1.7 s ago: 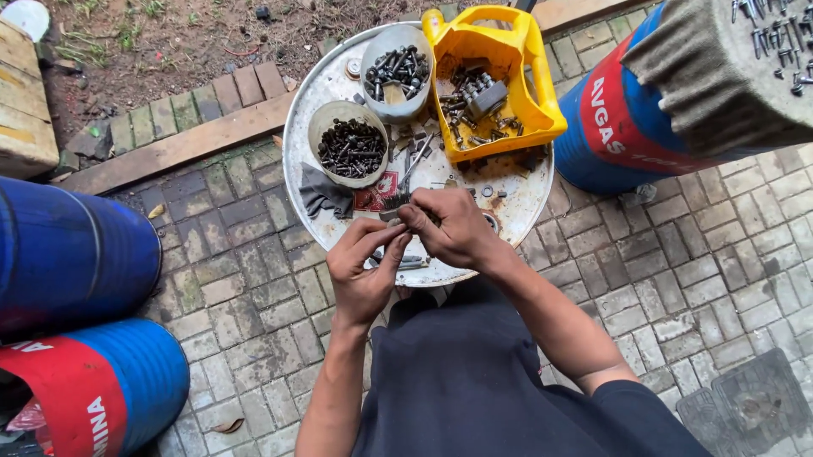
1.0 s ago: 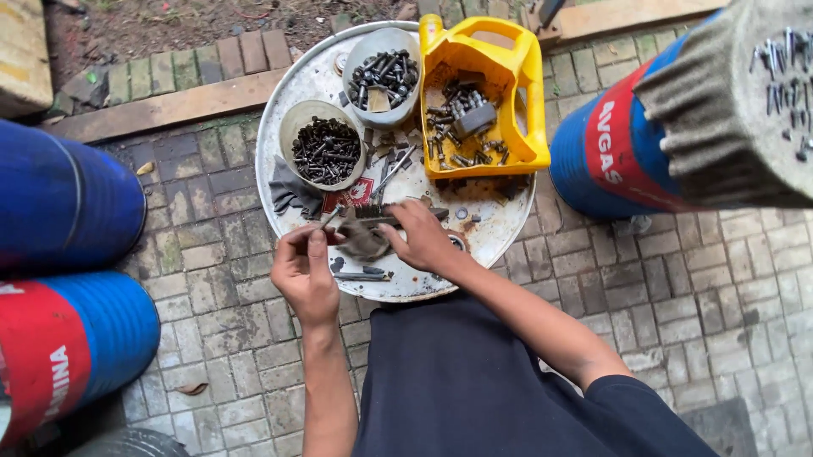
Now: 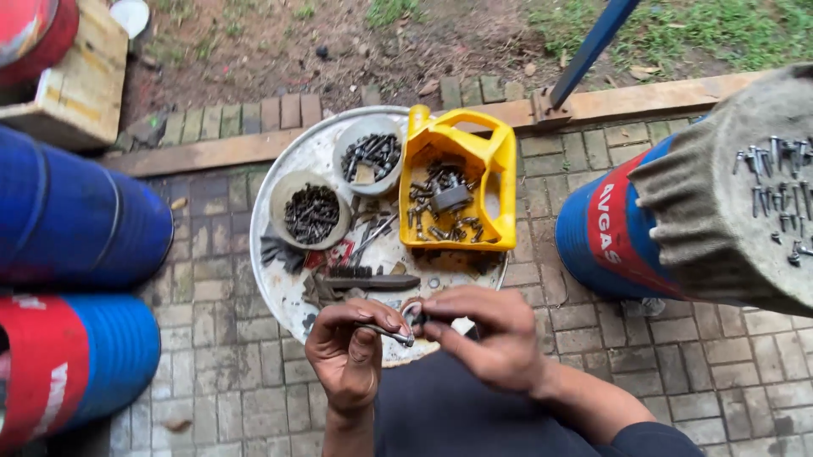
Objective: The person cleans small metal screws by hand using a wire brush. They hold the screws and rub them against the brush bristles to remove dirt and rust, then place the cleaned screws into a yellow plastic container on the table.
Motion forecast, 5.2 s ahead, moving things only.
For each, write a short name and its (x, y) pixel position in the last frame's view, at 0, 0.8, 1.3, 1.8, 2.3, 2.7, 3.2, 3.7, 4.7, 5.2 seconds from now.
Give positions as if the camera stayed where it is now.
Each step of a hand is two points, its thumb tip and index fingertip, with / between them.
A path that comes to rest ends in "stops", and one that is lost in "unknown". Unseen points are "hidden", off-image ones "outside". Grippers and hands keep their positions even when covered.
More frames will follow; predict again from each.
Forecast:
long metal screw: (391, 335) (405, 304) (418, 308) (411, 313) (431, 311) (437, 318) (451, 346) (452, 325) (458, 327) (426, 279)
small dark piece of sandpaper: (420, 319) (430, 301) (438, 302) (432, 309) (450, 310) (464, 306) (487, 347) (473, 340) (470, 331) (471, 289)
left hand: (367, 332)/(367, 319) (407, 308)/(406, 302) (425, 317)/(420, 306) (418, 320)/(414, 308) (428, 317)/(421, 308) (425, 327)/(438, 322) (443, 346)/(457, 349) (449, 337)/(444, 328) (454, 342)/(454, 339) (416, 266)/(436, 279)
right hand: (426, 326)/(425, 309) (438, 308)/(429, 296) (445, 292)/(435, 304) (435, 316)/(422, 306) (459, 312)/(440, 304) (460, 323)/(464, 281) (484, 359)/(484, 337) (472, 341)/(473, 330) (466, 321)/(467, 320) (464, 291)/(467, 287)

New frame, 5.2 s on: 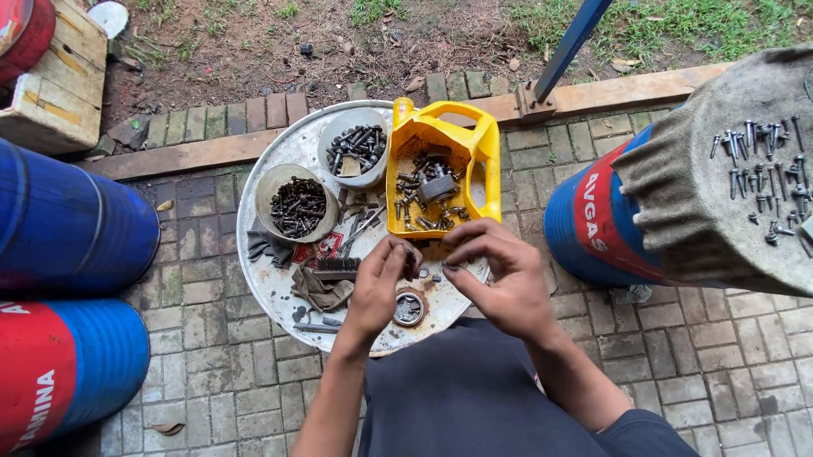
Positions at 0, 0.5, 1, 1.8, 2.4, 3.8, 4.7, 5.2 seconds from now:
long metal screw: (409, 260) (418, 278) (380, 297) (333, 297) (326, 320) (273, 377) (295, 377) (294, 387)
small dark piece of sandpaper: (451, 265) (430, 277) (387, 296) (337, 299) (330, 323) (288, 390) (302, 382) (307, 381)
left hand: (398, 248)/(418, 261) (410, 284)/(415, 281) (384, 300)/(383, 310) (334, 303)/(325, 317) (327, 327)/(320, 339) (284, 388)/(285, 382) (287, 387)/(295, 389) (286, 399)/(294, 398)
right hand: (445, 268)/(447, 263) (440, 282)/(434, 276) (386, 298)/(392, 297) (338, 301)/(344, 300) (331, 324)/(338, 325) (291, 399)/(299, 383) (304, 388)/(306, 374) (305, 388)/(317, 389)

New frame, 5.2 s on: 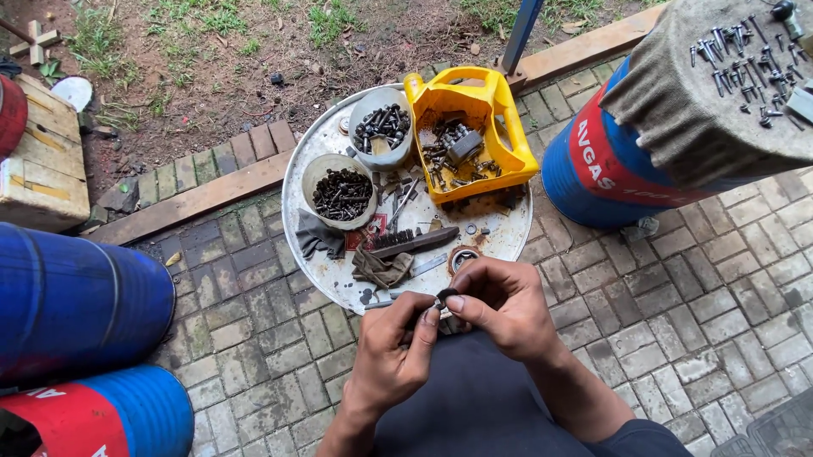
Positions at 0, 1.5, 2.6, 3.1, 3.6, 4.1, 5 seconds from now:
long metal screw: (436, 305) (437, 299) (452, 308) (445, 302) (442, 302) (445, 297) (451, 307)
left hand: (434, 315)/(437, 317) (435, 311)/(437, 297) (451, 322)/(454, 311) (443, 314)/(443, 309) (442, 314)/(442, 307) (443, 310)/(442, 303) (449, 318)/(441, 320)
right hand: (448, 301)/(457, 302) (446, 300)/(457, 299) (461, 298)/(482, 300) (452, 291)/(473, 295) (450, 300)/(472, 299) (455, 286)/(478, 288) (459, 305)/(482, 305)

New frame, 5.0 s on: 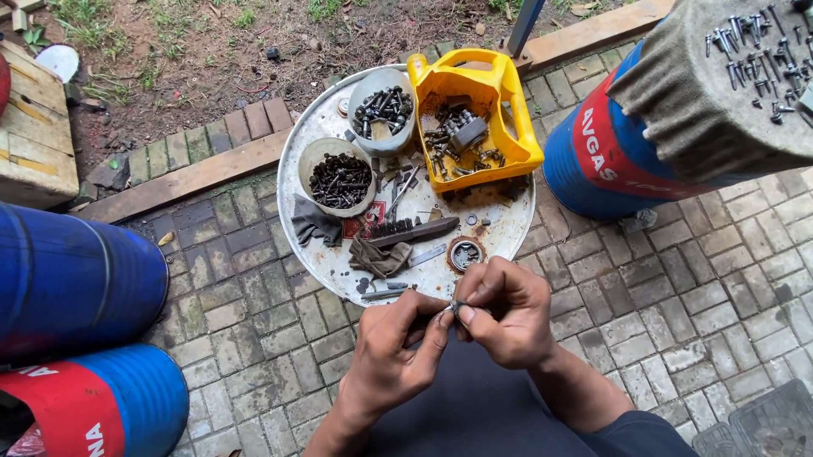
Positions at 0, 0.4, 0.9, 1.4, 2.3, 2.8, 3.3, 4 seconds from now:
long metal screw: (452, 306) (456, 317) (449, 312) (451, 314) (439, 322) (428, 316) (419, 320) (410, 305)
small dark piece of sandpaper: (459, 307) (468, 299) (457, 310) (464, 321) (456, 314) (457, 320) (449, 320) (441, 312)
left hand: (449, 317)/(441, 319) (454, 328)/(450, 324) (446, 324)/(444, 317) (444, 329)/(443, 319) (442, 329)/(423, 312) (435, 327)/(418, 286) (433, 330)/(424, 319) (424, 308)/(420, 303)
right hand: (460, 305)/(485, 305) (469, 288)/(500, 295) (461, 312)/(484, 313) (465, 315)/(489, 315) (460, 313)/(478, 305) (459, 323)/(481, 324) (448, 324)/(469, 324) (441, 312)/(462, 310)

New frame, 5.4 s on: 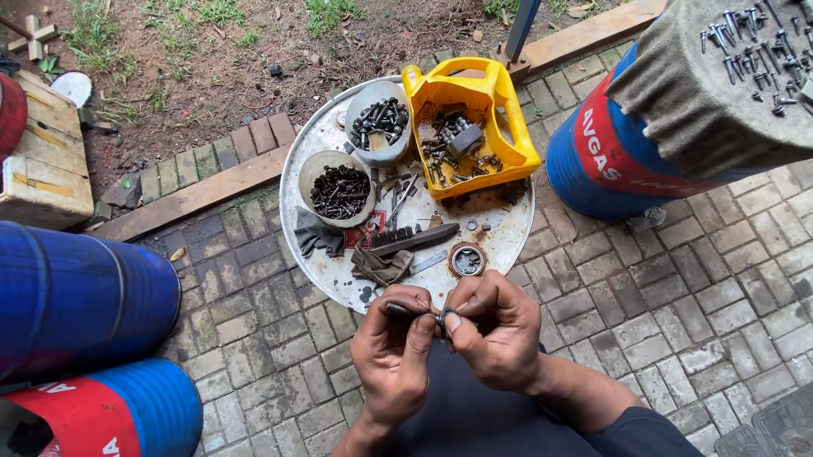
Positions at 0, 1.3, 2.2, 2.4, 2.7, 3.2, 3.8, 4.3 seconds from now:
small dark piece of sandpaper: (446, 319) (438, 320) (444, 324) (447, 326) (443, 328) (442, 320) (447, 324) (453, 333)
left hand: (427, 316)/(423, 312) (416, 316)/(414, 308) (422, 330)/(422, 326) (424, 331)/(423, 327) (422, 326)/(420, 320) (423, 326)/(422, 322) (426, 323)/(425, 320) (422, 332)/(424, 326)
right hand: (448, 314)/(474, 320) (441, 318)/(464, 315) (443, 321)/(474, 317) (447, 322)/(477, 315) (442, 326)/(472, 319) (445, 319)/(472, 315) (448, 326)/(481, 317) (456, 332)/(489, 319)

